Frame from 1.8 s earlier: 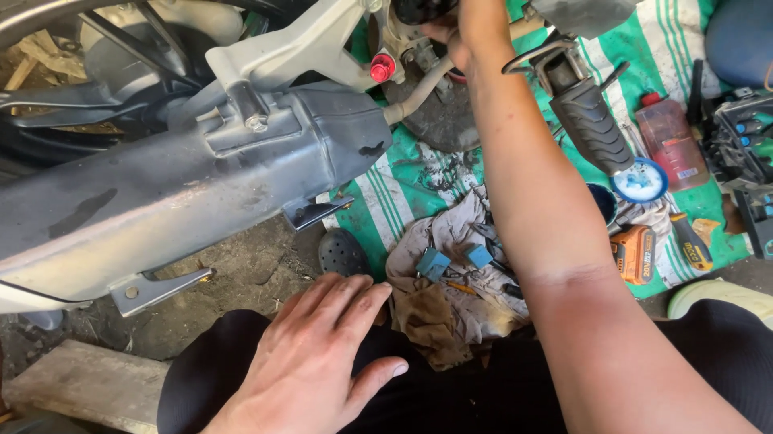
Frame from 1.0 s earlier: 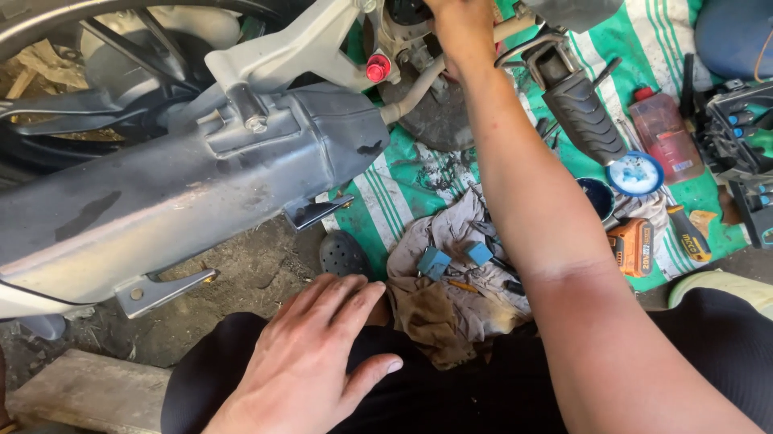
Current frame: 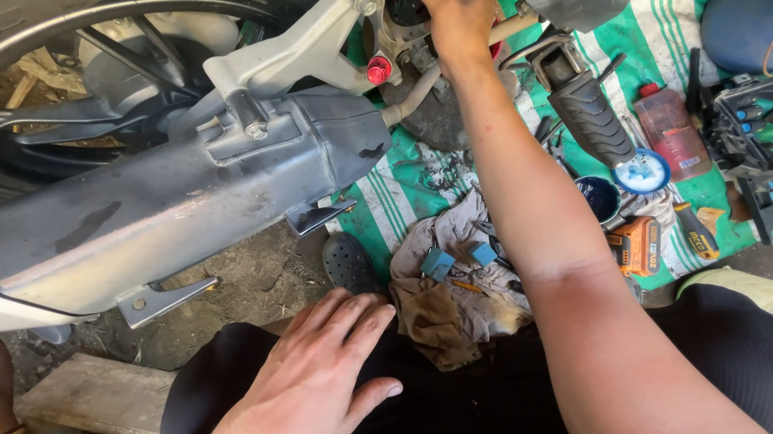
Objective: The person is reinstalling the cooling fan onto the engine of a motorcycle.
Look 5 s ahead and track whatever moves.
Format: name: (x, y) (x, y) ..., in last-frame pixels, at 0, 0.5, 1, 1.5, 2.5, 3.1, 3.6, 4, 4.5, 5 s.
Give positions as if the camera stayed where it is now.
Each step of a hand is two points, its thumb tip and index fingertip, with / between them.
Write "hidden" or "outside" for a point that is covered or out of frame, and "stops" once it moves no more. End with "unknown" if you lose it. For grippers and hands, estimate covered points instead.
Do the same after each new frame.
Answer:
black round flywheel rotor: (409, 12) (405, 9) hidden hidden (441, 18) (443, 15) (442, 16) (427, 18) (417, 7) outside
left hand: (393, 387)/(388, 306) (395, 386)/(391, 308) (394, 380)/(392, 303) (421, 340)/(423, 276) (416, 6)/(426, 19) (413, 2)/(429, 24) (412, 0)/(432, 10) outside/(411, 18) outside/(410, 16) outside/(436, 6)

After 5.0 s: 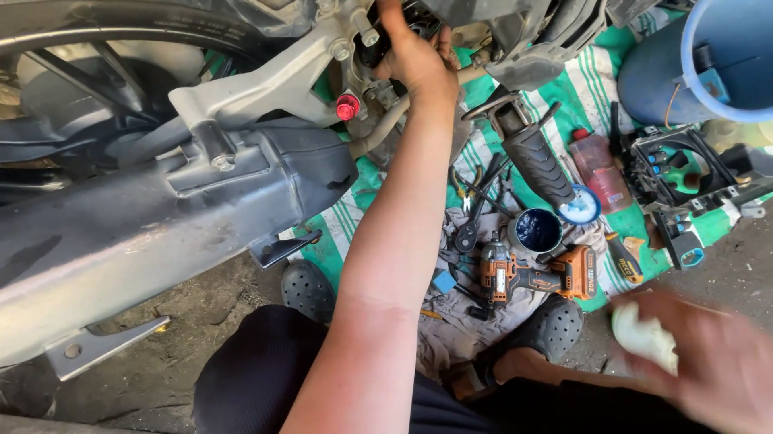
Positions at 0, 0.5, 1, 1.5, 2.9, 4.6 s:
left hand: (384, 4)/(394, 39) (373, 7)/(393, 30) (393, 13)/(395, 45) (385, 10)/(398, 22) (372, 48)/(407, 13) unknown
right hand: (625, 350)/(627, 310) (606, 420)/(592, 350) (602, 424)/(587, 351) (602, 433)/(590, 363) stops

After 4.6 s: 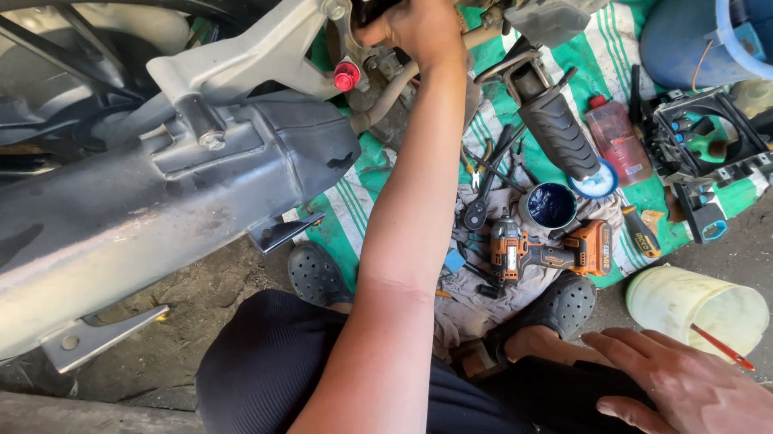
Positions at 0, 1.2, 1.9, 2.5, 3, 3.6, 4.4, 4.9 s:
black round flywheel rotor: hidden (373, 25) (373, 25) hidden hidden outside (399, 3) outside
right hand: (607, 410)/(591, 343) outside/(569, 380) (400, 87)/(440, 22) (362, 23)/outside outside outside/(356, 4) (346, 22)/outside outside

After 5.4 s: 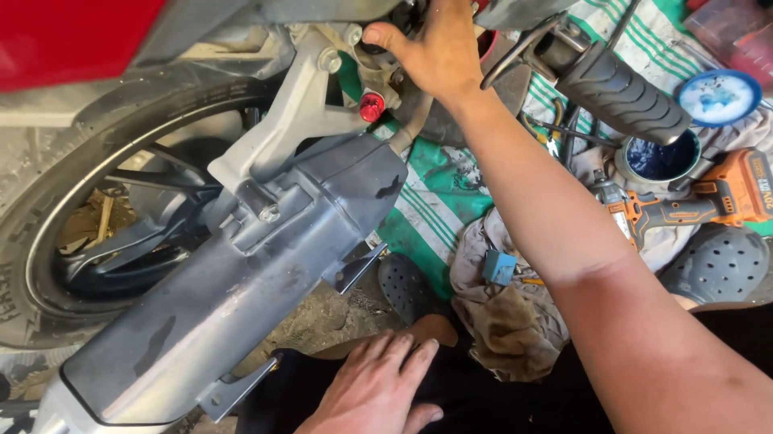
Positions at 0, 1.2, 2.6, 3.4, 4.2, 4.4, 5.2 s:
black round flywheel rotor: (405, 20) (384, 32) hidden hidden hidden hidden hidden
left hand: (435, 412)/(431, 342) (431, 407)/(432, 338) (448, 396)/(457, 350) (441, 388)/(446, 339) stops
right hand: (363, 32)/outside (358, 61)/outside (573, 279)/(567, 274) outside outside/(768, 108) outside (637, 166)/(628, 151)

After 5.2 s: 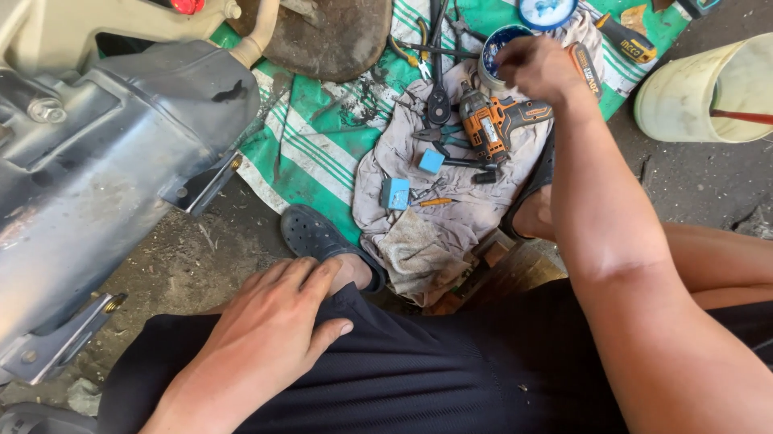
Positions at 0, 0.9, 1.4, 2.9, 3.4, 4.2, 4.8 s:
white plastic cooling fan: hidden hidden hidden outside (374, 52) (213, 154) (204, 126)
left hand: (339, 322)/(337, 266) (345, 303)/(343, 250) (342, 316)/(338, 257) (337, 241)/(349, 226) (331, 235)/(304, 159) (202, 190)/(143, 100) (217, 242)/(126, 77)
right hand: (509, 75)/(500, 61) (608, 11)/(608, 13) outside outside (353, 83)/(358, 80) (431, 46)/(423, 34) (512, 41)/(503, 33)

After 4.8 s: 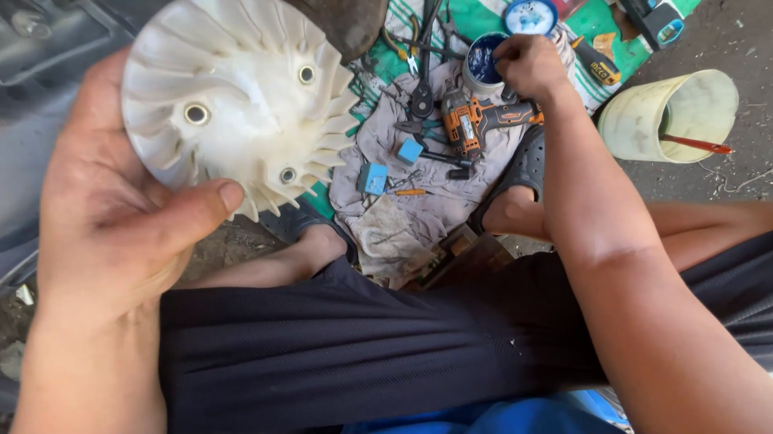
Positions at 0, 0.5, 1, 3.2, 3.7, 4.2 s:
white plastic cooling fan: (237, 102) (219, 104) (192, 105) hidden hidden (312, 199)
left hand: (234, 207)/(175, 51) (215, 179)/(162, 31) (187, 190)/(138, 42) unknown
right hand: (504, 67)/(497, 58) (474, 95)/(461, 88) (408, 156)/(397, 129) outside unknown

